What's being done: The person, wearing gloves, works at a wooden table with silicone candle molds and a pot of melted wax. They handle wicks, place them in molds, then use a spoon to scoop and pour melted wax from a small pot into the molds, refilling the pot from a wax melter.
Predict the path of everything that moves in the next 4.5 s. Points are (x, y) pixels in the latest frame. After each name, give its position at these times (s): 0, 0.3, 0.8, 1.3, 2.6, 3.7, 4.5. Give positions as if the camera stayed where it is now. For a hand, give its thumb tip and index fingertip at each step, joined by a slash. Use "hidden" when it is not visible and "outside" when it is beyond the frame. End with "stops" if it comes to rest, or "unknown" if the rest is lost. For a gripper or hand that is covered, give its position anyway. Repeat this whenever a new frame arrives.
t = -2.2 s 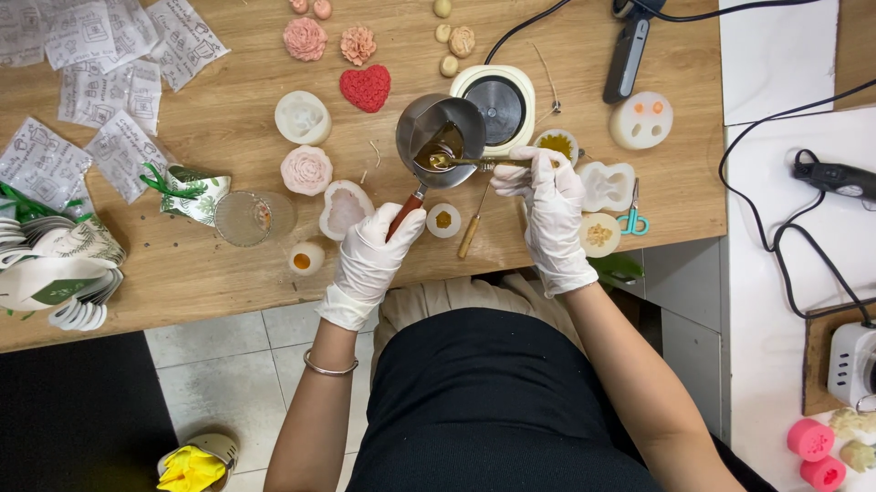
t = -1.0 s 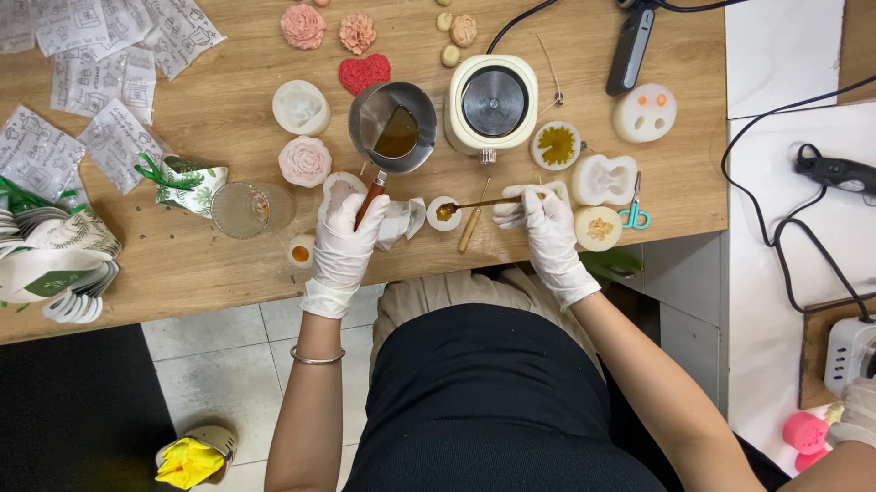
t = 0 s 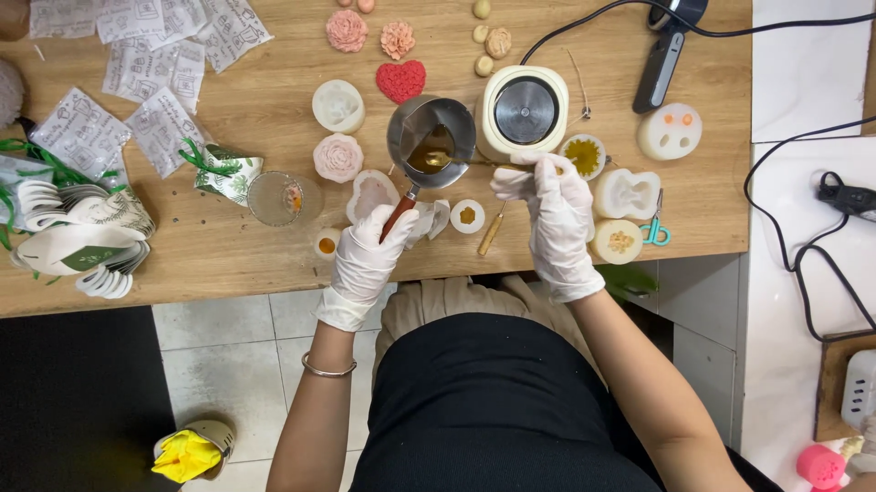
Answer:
small steel pot with wooden handle: (430, 144) (432, 146) (434, 148) (426, 150) (452, 150) (462, 150) (434, 137)
long gold spoon: (486, 165) (479, 169) (482, 173) (499, 185) (519, 188) (505, 178) (517, 200)
left hand: (414, 219)/(405, 215) (416, 220)/(407, 220) (418, 222)/(413, 221) (413, 219)/(405, 218) (432, 222)/(424, 221) (442, 223)/(436, 220) (419, 211)/(412, 209)
right hand: (549, 160)/(524, 156) (536, 164)/(510, 162) (539, 166)/(511, 165) (563, 179)/(533, 177) (564, 206)/(547, 190) (562, 181)/(535, 176) (580, 198)/(552, 196)

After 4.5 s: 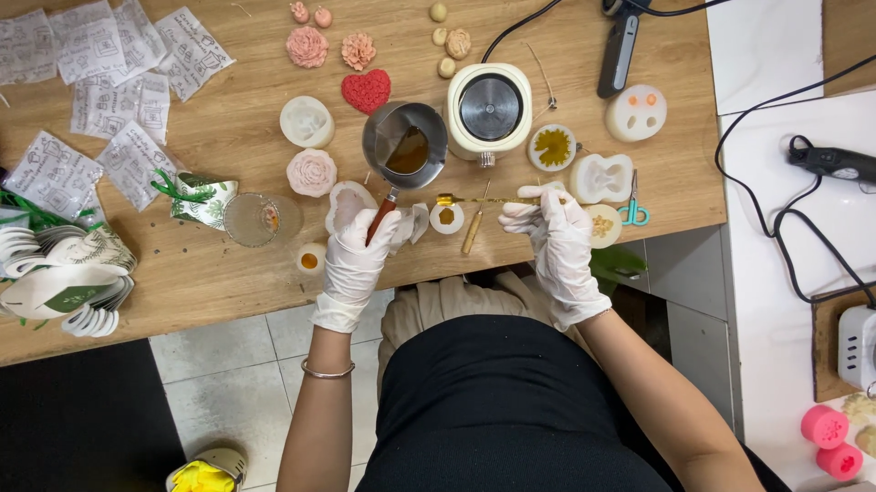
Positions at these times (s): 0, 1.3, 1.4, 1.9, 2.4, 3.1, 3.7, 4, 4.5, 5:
small steel pot with wooden handle: (404, 148) (417, 151) (420, 152) (425, 151) (426, 152) (394, 142) (405, 146) (410, 145) (421, 146) (421, 148)
long gold spoon: (493, 200) (473, 172) (470, 174) (472, 175) (472, 179) (495, 210) (469, 239) (506, 198) (473, 168) (472, 169)
left hand: (397, 220)/(391, 220) (406, 225)/(403, 228) (409, 226)/(403, 227) (414, 224)/(405, 226) (414, 225)/(406, 228) (389, 215)/(379, 214) (397, 218)/(388, 220) (400, 219)/(391, 220) (410, 221)/(403, 224) (411, 221)/(404, 224)
right hand: (553, 191)/(527, 192) (527, 174)/(503, 166) (524, 175)/(500, 168) (525, 175)/(500, 170) (528, 174)/(502, 172) (546, 200)/(524, 201) (496, 260)/(478, 242) (549, 209)/(533, 197) (528, 162)/(505, 160) (525, 162)/(502, 162)

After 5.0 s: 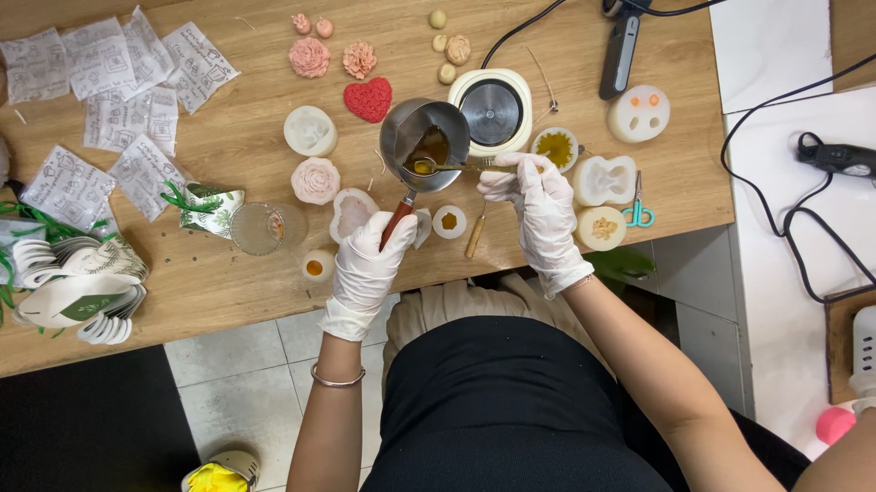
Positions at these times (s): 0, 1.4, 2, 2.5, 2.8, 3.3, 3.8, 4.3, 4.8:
small steel pot with wooden handle: (423, 148) (399, 147) (405, 146) (417, 145) stops
long gold spoon: (475, 168) (481, 221) (501, 167) (467, 164) stops
left hand: (413, 222)/(407, 224) (394, 219)/(383, 217) (398, 218)/(387, 219) (408, 221)/(401, 223) stops
right hand: (528, 160)/(505, 160) (505, 236)/(495, 218) (562, 167)/(537, 162) (522, 156)/(498, 155) (521, 158)/(498, 157) (522, 157)/(498, 157) (524, 159)/(498, 160) (528, 154)/(504, 154) (529, 156)/(505, 156)

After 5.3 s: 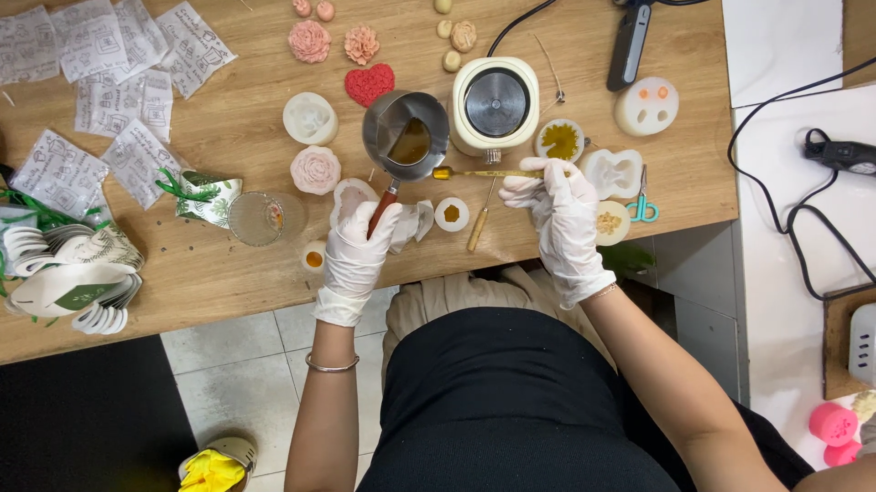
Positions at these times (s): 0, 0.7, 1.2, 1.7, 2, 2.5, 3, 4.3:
small steel pot with wooden handle: (405, 138) (399, 136) (406, 136) (416, 137) (417, 137) (411, 137) (385, 133) (410, 137)
long gold spoon: (495, 174) (480, 220) (503, 162) (473, 150) (473, 154) (481, 155) (500, 190) (478, 151)
right hand: (556, 163)/(529, 165) (505, 236)/(494, 220) (560, 165)/(536, 160) (530, 139)/(506, 139) (529, 142)/(504, 142) (543, 142)/(514, 147) (553, 176)/(529, 179) (535, 143)/(511, 141)

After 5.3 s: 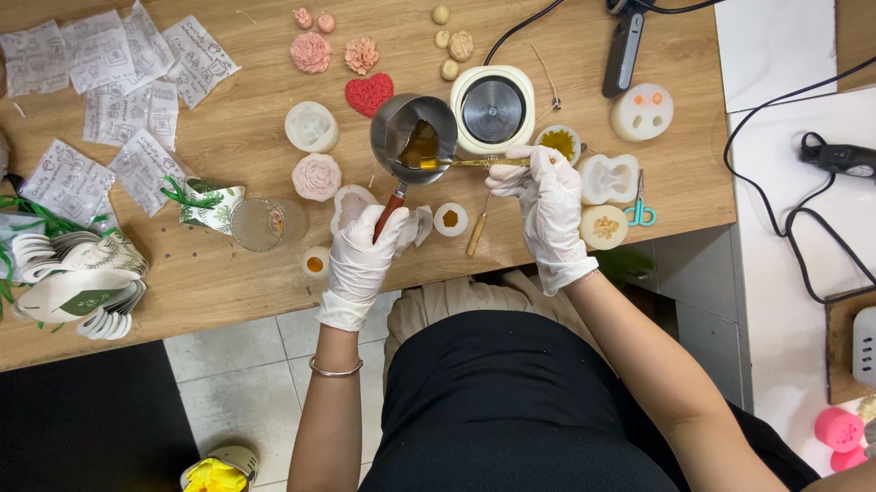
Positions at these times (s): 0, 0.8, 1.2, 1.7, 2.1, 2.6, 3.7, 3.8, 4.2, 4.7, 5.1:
small steel pot with wooden handle: (413, 142) (395, 140) (397, 141) (409, 143) (413, 142) (411, 144) (395, 142) (395, 141) (399, 143) (412, 148) (411, 148)
long gold spoon: (482, 163) (495, 215) (479, 227) (482, 158) (468, 156) (467, 163) (477, 224) (473, 234) (500, 177) (460, 165) (463, 165)
left hand: (405, 216)/(397, 218) (389, 212)/(379, 214) (392, 213)/(382, 213) (399, 215)/(390, 216) (404, 215)/(395, 218) (403, 217)/(394, 221) (389, 213)/(378, 215) (390, 214)/(379, 214) (392, 218)/(380, 216) (403, 221)/(394, 224) (402, 222)/(395, 224)
right hand: (543, 150)/(515, 154) (524, 213)/(511, 209) (505, 247)/(491, 234) (541, 150)/(514, 149) (520, 145)/(497, 147) (524, 147)/(497, 153) (503, 237)/(492, 219) (497, 255)/(480, 235) (543, 189)/(526, 178) (511, 157)/(489, 155) (512, 157)/(492, 155)

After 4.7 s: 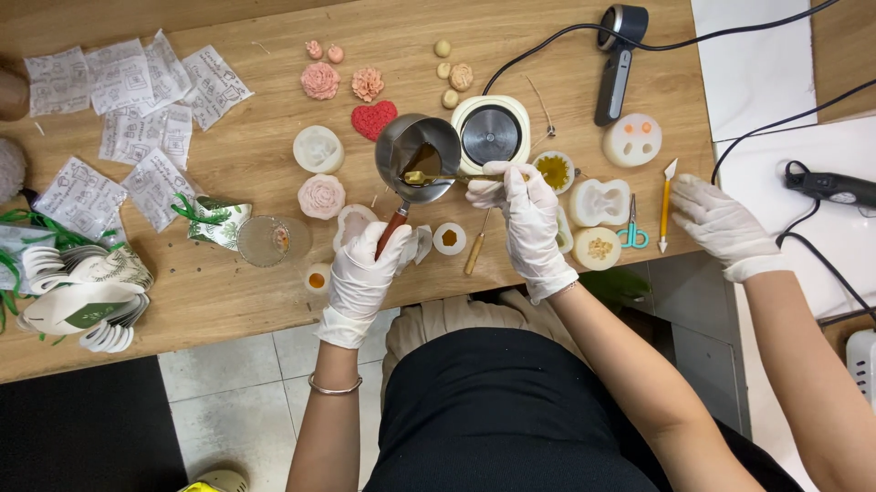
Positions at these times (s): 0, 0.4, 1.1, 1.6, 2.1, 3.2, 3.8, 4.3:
small steel pot with wooden handle: (418, 161) (416, 162) (415, 159) (395, 157) (401, 157) (416, 159) (408, 158) (397, 154)
long gold spoon: (464, 178) (467, 178) (469, 178) (495, 212) (477, 237) (469, 173) (481, 175) (493, 220)
left hand: (408, 232)/(399, 235) (408, 233)/(400, 234) (406, 229)/(399, 230) (390, 225)/(379, 227) (393, 225)/(384, 224) (405, 229)/(399, 231) (400, 228)/(392, 231) (392, 221)/(382, 222)
right hand: (513, 170)/(492, 169) (514, 170)/(494, 169) (527, 168)/(501, 170) (548, 201)/(526, 203) (504, 248)/(493, 234) (519, 167)/(497, 165) (539, 165)/(509, 167) (538, 207)/(519, 211)

